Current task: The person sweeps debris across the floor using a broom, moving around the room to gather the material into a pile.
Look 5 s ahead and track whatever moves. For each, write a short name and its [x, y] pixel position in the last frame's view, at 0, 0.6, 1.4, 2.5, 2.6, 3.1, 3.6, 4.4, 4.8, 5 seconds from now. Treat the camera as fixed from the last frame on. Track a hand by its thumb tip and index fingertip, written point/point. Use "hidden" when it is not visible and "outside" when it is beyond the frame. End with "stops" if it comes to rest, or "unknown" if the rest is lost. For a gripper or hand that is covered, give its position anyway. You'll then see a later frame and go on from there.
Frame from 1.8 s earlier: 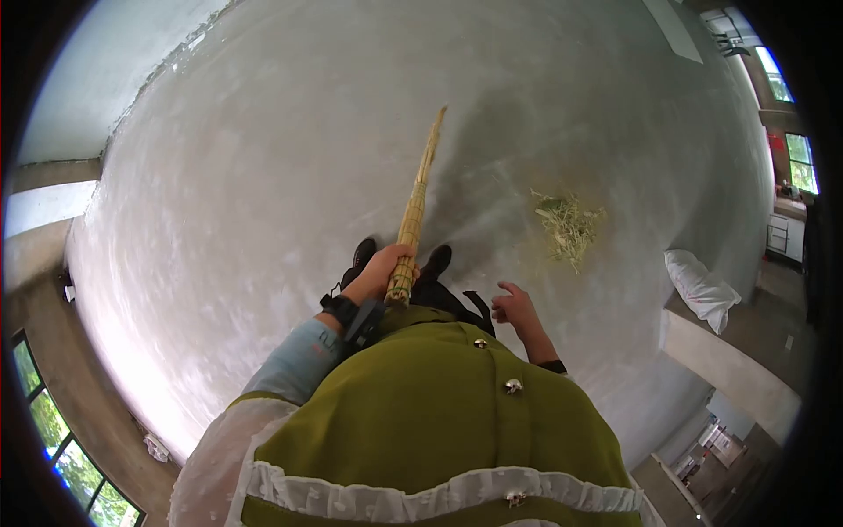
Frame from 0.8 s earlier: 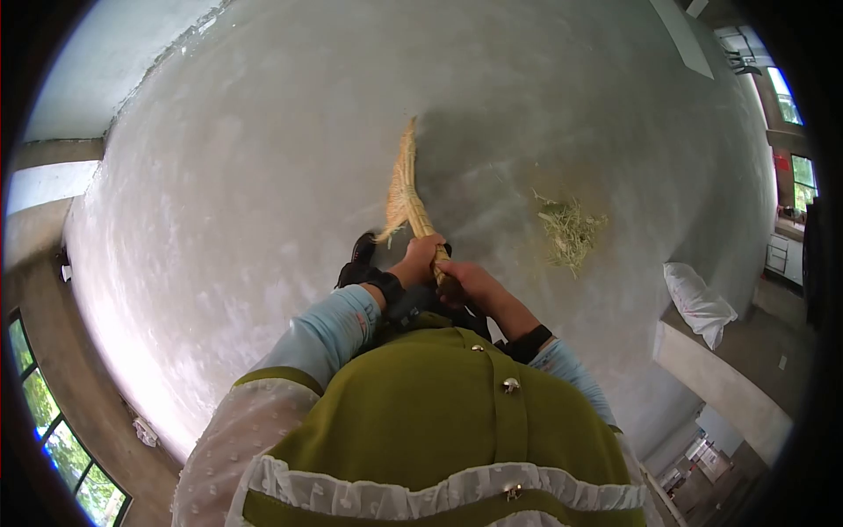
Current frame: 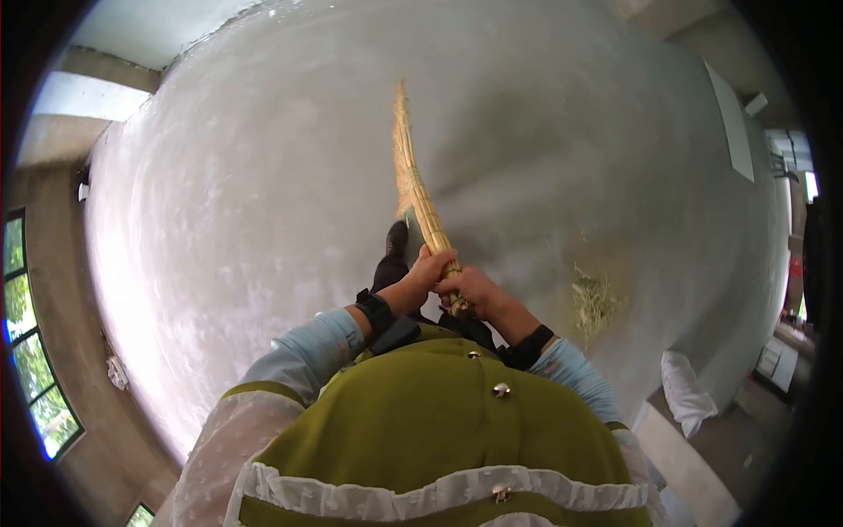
straw hand broom: [414, 184] [385, 162] [450, 117] [531, 144] [542, 157] [563, 165] [583, 158] [585, 105] [578, 52] [591, 72]
left hand: [449, 255]/[443, 247] [358, 232]/[365, 236] [364, 245]/[366, 246] [407, 204]/[404, 207] [406, 200]/[404, 202] [438, 190]/[434, 193] [436, 180]/[433, 184] [447, 85]/[444, 92] [436, 87]/[433, 94] [448, 60]/[445, 67]
right hand: [441, 289]/[439, 288] [415, 251]/[418, 249] [491, 180]/[492, 182] [555, 220]/[555, 223] [563, 226]/[563, 229] [576, 235]/[574, 237] [588, 233]/[589, 236] [598, 152]/[593, 155] [593, 102]/[586, 104] [607, 106]/[601, 109]

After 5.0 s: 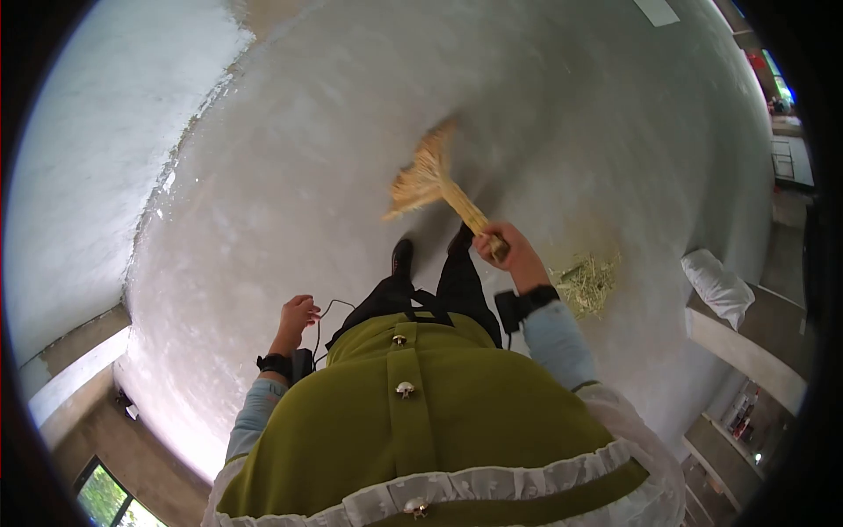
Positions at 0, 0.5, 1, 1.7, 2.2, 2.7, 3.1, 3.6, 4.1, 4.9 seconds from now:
straw hand broom: [445, 187] [477, 153] [512, 148] [535, 87] [532, 50] [558, 54] [588, 72] [617, 57] [623, 79] [614, 104]
left hand: [312, 303]/[315, 301] [362, 266]/[363, 266] [392, 234]/[390, 237] [398, 166]/[397, 169] [377, 107]/[375, 115] [382, 95]/[380, 101] [449, 58]/[444, 64] [503, 57]/[496, 62] [531, 55]/[524, 60] [503, 29]/[499, 35]
right hand: [481, 230]/[477, 234] [516, 213]/[513, 212] [558, 215]/[548, 208] [566, 148]/[562, 148] [552, 99]/[550, 100] [567, 95]/[567, 96] [603, 114]/[599, 115] [630, 91]/[624, 92] [634, 119]/[630, 119] [612, 141]/[606, 141]

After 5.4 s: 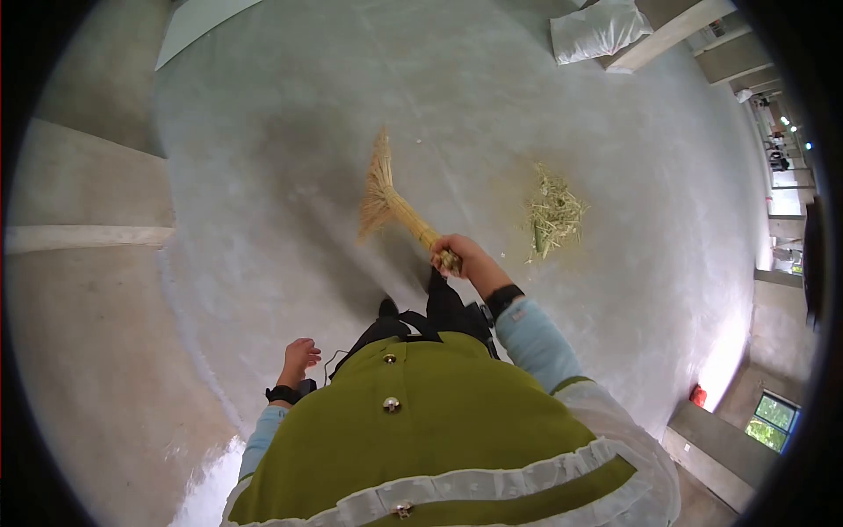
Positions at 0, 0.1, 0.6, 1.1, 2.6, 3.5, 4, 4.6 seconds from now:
straw hand broom: [393, 200] [406, 191] [493, 163] [533, 160] [582, 210] [608, 266] [623, 259] [643, 247]
left hand: [312, 345]/[315, 342] [314, 333]/[316, 331] [367, 280]/[367, 281] [360, 245]/[360, 244] [434, 91]/[428, 96] [500, 120]/[494, 123] [513, 119]/[509, 123] [560, 113]/[556, 117]
right hand: [438, 249]/[439, 249] [450, 229]/[448, 231] [521, 223]/[516, 218] [555, 209]/[551, 211] [551, 219]/[550, 223] [585, 260]/[586, 263] [598, 266]/[600, 269] [625, 253]/[625, 255]

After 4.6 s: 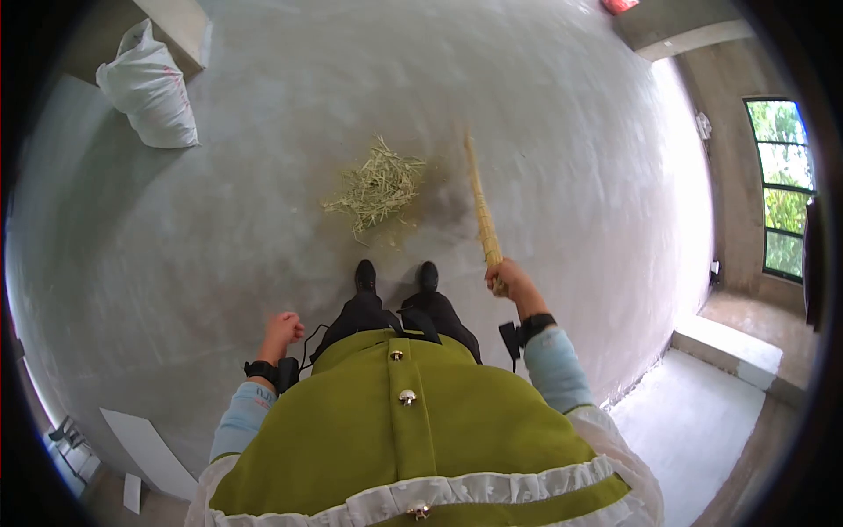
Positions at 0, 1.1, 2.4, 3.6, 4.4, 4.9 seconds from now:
straw hand broom: [483, 217] [438, 141] [319, 254] [329, 262] [384, 208] [414, 223]
pile of straw debris: [378, 186] [378, 186] [378, 186] [378, 186] [392, 185] [400, 183]
left hand: [296, 316]/[300, 317] [402, 338]/[403, 336] [396, 389]/[398, 385] [391, 382]/[393, 378] [377, 357]/[378, 353] [406, 347]/[405, 344]
right hand: [487, 274]/[489, 270] [515, 179]/[504, 169] [421, 251]/[402, 246] [407, 255]/[401, 250] [450, 211]/[436, 209] [495, 211]/[478, 210]

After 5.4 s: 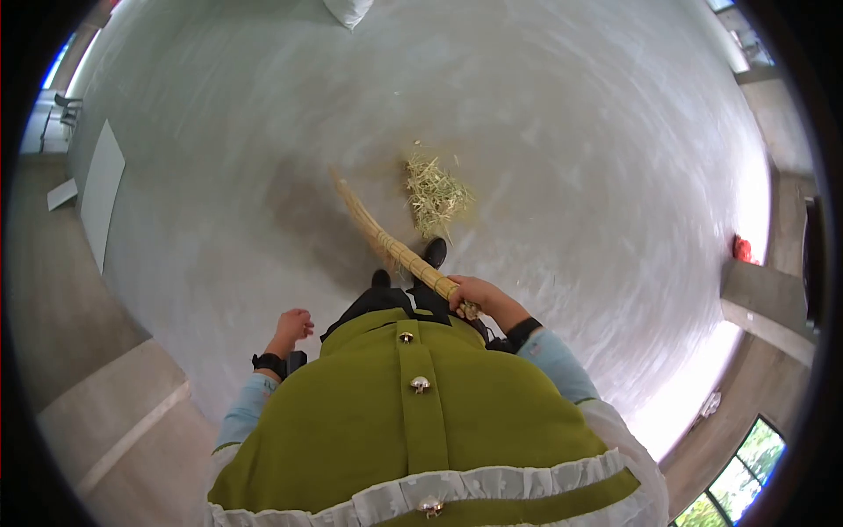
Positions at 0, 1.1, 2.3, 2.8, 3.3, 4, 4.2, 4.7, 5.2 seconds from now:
straw hand broom: [390, 245] [477, 229] [516, 179] [444, 189] [366, 244] [349, 196] [383, 180] [455, 223] [548, 184]
pile of straw debris: [435, 192] [445, 175] [475, 138] [467, 144] stops
left hand: [307, 315]/[311, 315] [378, 342]/[380, 339] [411, 357]/[412, 356] [376, 332]/[379, 330] [362, 341]/[366, 340] [352, 340]/[356, 339] [340, 329]/[344, 326] [364, 312]/[367, 310] [417, 306]/[418, 304]
right hand: [454, 304]/[443, 288] [532, 288]/[523, 273] [559, 230]/[555, 222] [501, 214]/[498, 215] [438, 274]/[424, 263] [421, 225]/[414, 220] [440, 204]/[441, 205] [538, 275]/[526, 250] [618, 287]/[608, 258]

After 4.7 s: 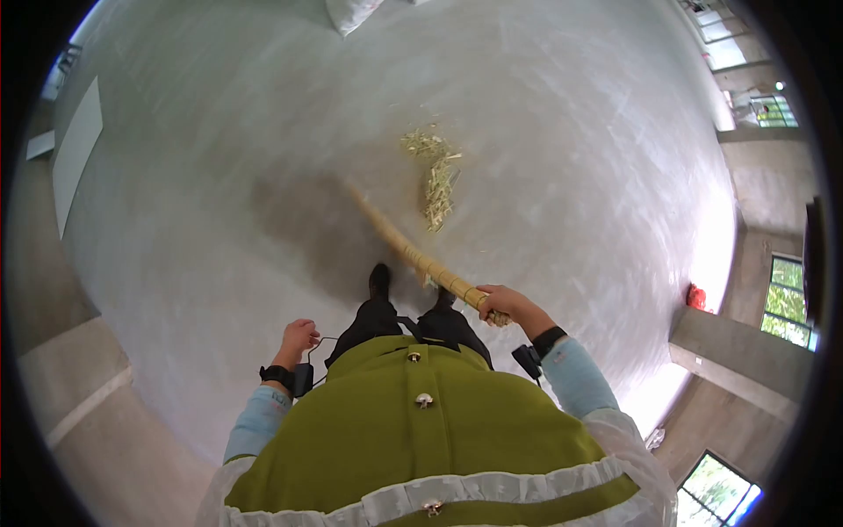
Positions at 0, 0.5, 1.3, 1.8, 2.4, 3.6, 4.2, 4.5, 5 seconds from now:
straw hand broom: [411, 253] [507, 226] [578, 206] [561, 156] [568, 118] [534, 19] [482, 3] outside outside
left hand: [311, 326]/[315, 325] [364, 327]/[365, 325] [431, 314]/[429, 313] [454, 234]/[450, 237] [482, 215]/[479, 218] [523, 119]/[522, 120] [526, 131]/[526, 133] [542, 109]/[543, 111] [567, 91]/[567, 92]
right hand: [485, 312]/[476, 287] [562, 330]/[556, 302] [583, 271]/[584, 268] [576, 204]/[576, 204] [579, 159]/[578, 161] [574, 52]/[570, 50] [540, 8]/[528, 9] [484, 8]/[482, 7] outside

